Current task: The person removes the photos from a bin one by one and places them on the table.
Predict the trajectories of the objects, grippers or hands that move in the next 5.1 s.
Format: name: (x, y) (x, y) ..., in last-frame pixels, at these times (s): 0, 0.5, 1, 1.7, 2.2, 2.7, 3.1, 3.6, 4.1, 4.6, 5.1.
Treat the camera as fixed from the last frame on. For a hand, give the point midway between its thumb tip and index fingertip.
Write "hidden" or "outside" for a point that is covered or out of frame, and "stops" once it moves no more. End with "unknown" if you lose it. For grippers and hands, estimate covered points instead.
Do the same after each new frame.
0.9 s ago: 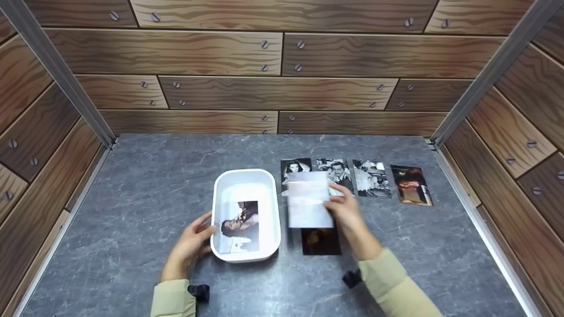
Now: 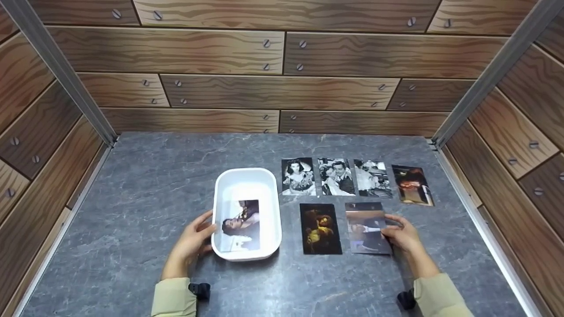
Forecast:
color photo of a dark-haired person in white: (241, 225) (241, 225) (241, 225) (241, 225) (241, 225) (240, 224) (239, 225) (239, 223) (242, 217) (273, 199) (353, 205)
right hand: (387, 227) (390, 227) (364, 201) (266, 207) (258, 218) (261, 218) (264, 217) (262, 217) (267, 213) (297, 200) (374, 209)

